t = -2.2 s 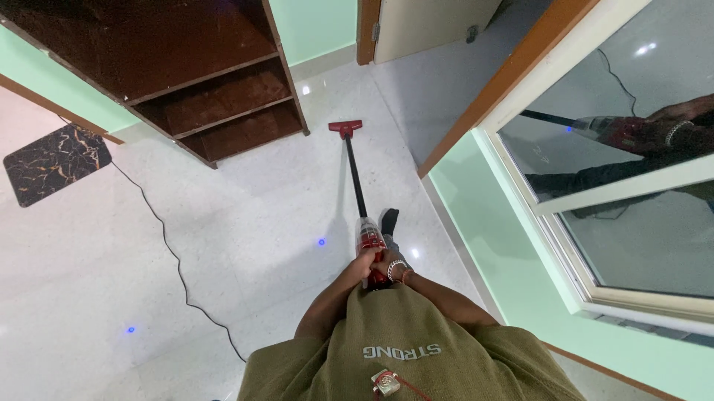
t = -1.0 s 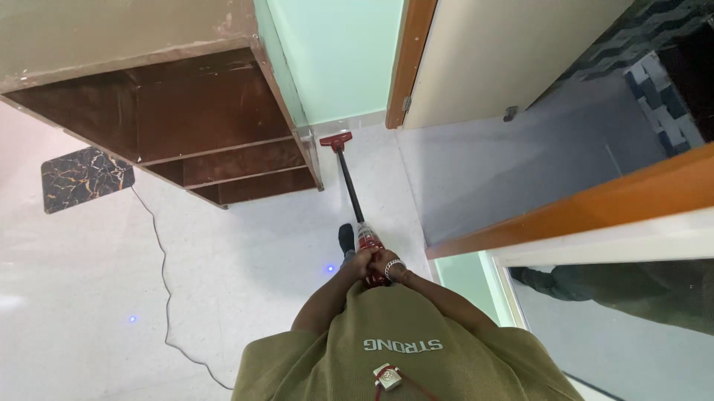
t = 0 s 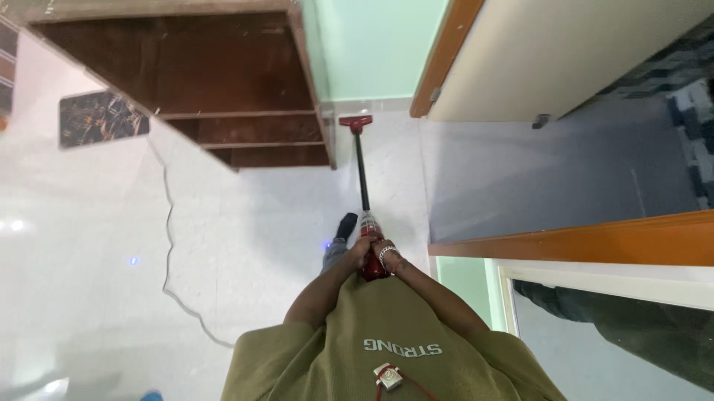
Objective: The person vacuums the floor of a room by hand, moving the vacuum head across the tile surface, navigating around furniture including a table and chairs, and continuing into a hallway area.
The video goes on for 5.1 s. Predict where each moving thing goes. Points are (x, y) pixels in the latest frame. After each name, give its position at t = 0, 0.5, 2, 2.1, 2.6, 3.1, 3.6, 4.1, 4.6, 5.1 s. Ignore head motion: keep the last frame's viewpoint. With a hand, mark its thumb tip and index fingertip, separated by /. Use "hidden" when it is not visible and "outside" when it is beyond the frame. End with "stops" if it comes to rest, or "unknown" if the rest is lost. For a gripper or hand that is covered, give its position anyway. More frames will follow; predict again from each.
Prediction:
red stick vacuum cleaner: (365, 200) (355, 230) (326, 392) (321, 400) outside outside outside outside (114, 371) (35, 365)
left hand: (380, 234)/(386, 239) (364, 268)/(373, 272) outside outside outside outside outside outside/(201, 389) (164, 358)/(172, 351) (83, 351)/(90, 343)
right hand: (370, 239)/(369, 247) (355, 273)/(356, 278) outside outside outside outside outside outside (159, 378)/(170, 373) (78, 369)/(99, 362)

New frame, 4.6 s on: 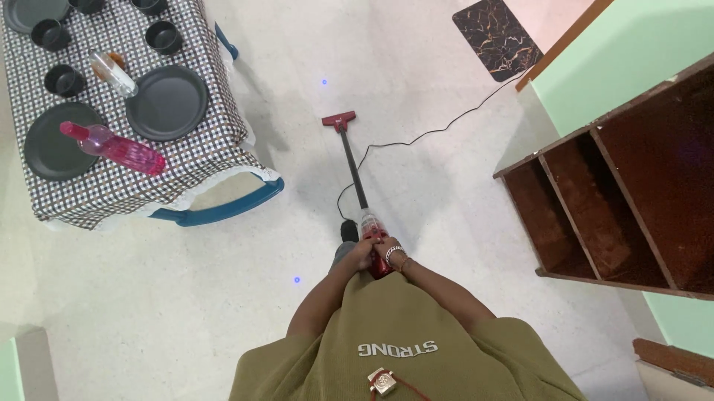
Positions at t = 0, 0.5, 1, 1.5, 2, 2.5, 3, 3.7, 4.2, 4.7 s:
red stick vacuum cleaner: (360, 197) (346, 132) (335, 85) (341, 28) outside outside outside outside outside outside
left hand: (383, 235)/(387, 236) (369, 165)/(372, 165) (357, 119)/(362, 123) (367, 49)/(372, 54) (365, 12)/(369, 12) outside outside outside outside outside
right hand: (369, 240)/(369, 243) (355, 168)/(358, 177) (346, 126)/(346, 133) (356, 62)/(359, 72) (353, 20)/(357, 31) outside outside outside outside outside

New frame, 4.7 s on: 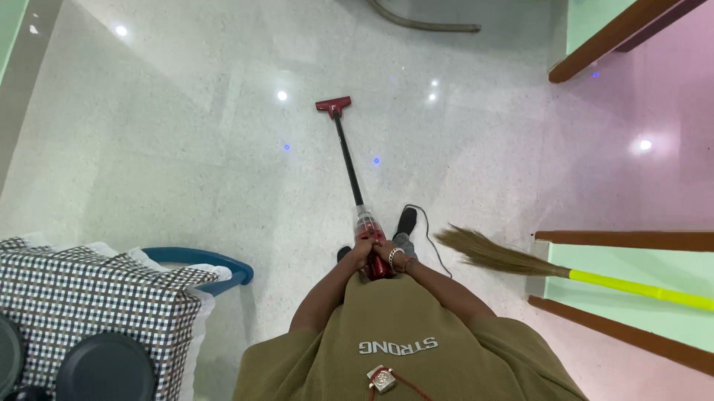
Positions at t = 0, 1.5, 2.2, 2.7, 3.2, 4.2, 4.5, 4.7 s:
red stick vacuum cleaner: (356, 193) (342, 53) (318, 6) outside outside outside outside outside
left hand: (381, 236)/(388, 239) (372, 84)/(377, 86) (343, 36)/(348, 48) outside outside outside outside outside
right hand: (369, 241)/(369, 247) (362, 92)/(363, 103) (335, 43)/(333, 56) outside outside outside outside outside

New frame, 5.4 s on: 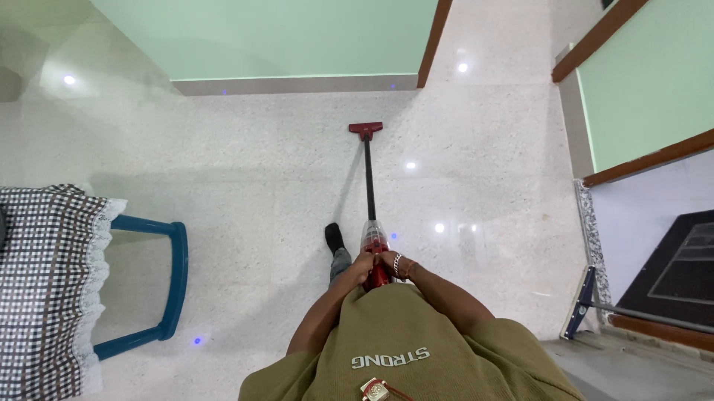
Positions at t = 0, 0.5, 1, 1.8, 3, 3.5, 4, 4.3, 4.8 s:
red stick vacuum cleaner: (371, 208) (349, 149) (335, 134) (323, 146) (236, 319) (214, 378) outside outside outside
left hand: (382, 253)/(384, 253) (359, 190)/(364, 192) (343, 170)/(350, 177) (330, 178)/(336, 186) (258, 339)/(269, 336) (244, 386)/(259, 384) outside outside outside
right hand: (370, 256)/(367, 260) (353, 192)/(347, 196) (341, 174)/(332, 178) (324, 180)/(316, 193) (256, 349)/(263, 362) outside outside outside outside

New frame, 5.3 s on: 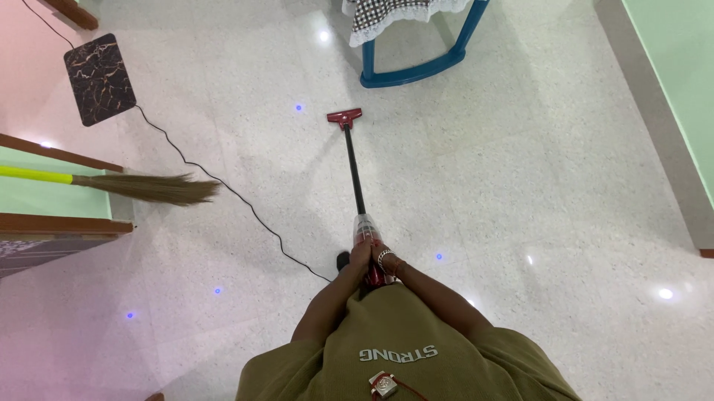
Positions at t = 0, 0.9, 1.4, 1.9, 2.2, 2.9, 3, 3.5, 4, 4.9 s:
red stick vacuum cleaner: (359, 203) (321, 73) (337, 69) (352, 50) (361, 40) (346, 4) (344, 0) outside outside outside
left hand: (369, 231)/(380, 242) (341, 96)/(350, 95) (350, 94)/(358, 95) (357, 64)/(368, 69) (384, 40)/(378, 53) (392, 34)/(354, 2) (380, 12)/outside outside outside outside
right hand: (364, 237)/(360, 243) (331, 103)/(328, 99) (346, 127)/(344, 100) (373, 110)/(362, 69) (382, 96)/(375, 61) (360, 59)/(360, 31) (357, 45)/(353, 24) outside outside outside

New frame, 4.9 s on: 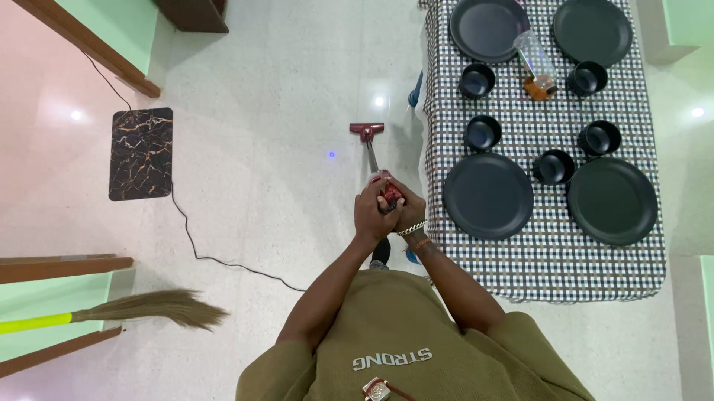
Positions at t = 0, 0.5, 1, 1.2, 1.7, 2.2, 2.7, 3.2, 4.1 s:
red stick vacuum cleaner: (374, 167) (381, 132) (369, 47) (354, 20) outside outside outside outside outside
left hand: (402, 202)/(387, 178) (421, 150)/(402, 128) (398, 63)/(382, 46) (390, 21)/(374, 11) (369, 9)/outside outside outside outside outside
right hand: (377, 196)/(390, 176) (392, 150)/(405, 133) (374, 63)/(384, 51) (369, 26)/(375, 16) (347, 4)/outside outside outside outside outside

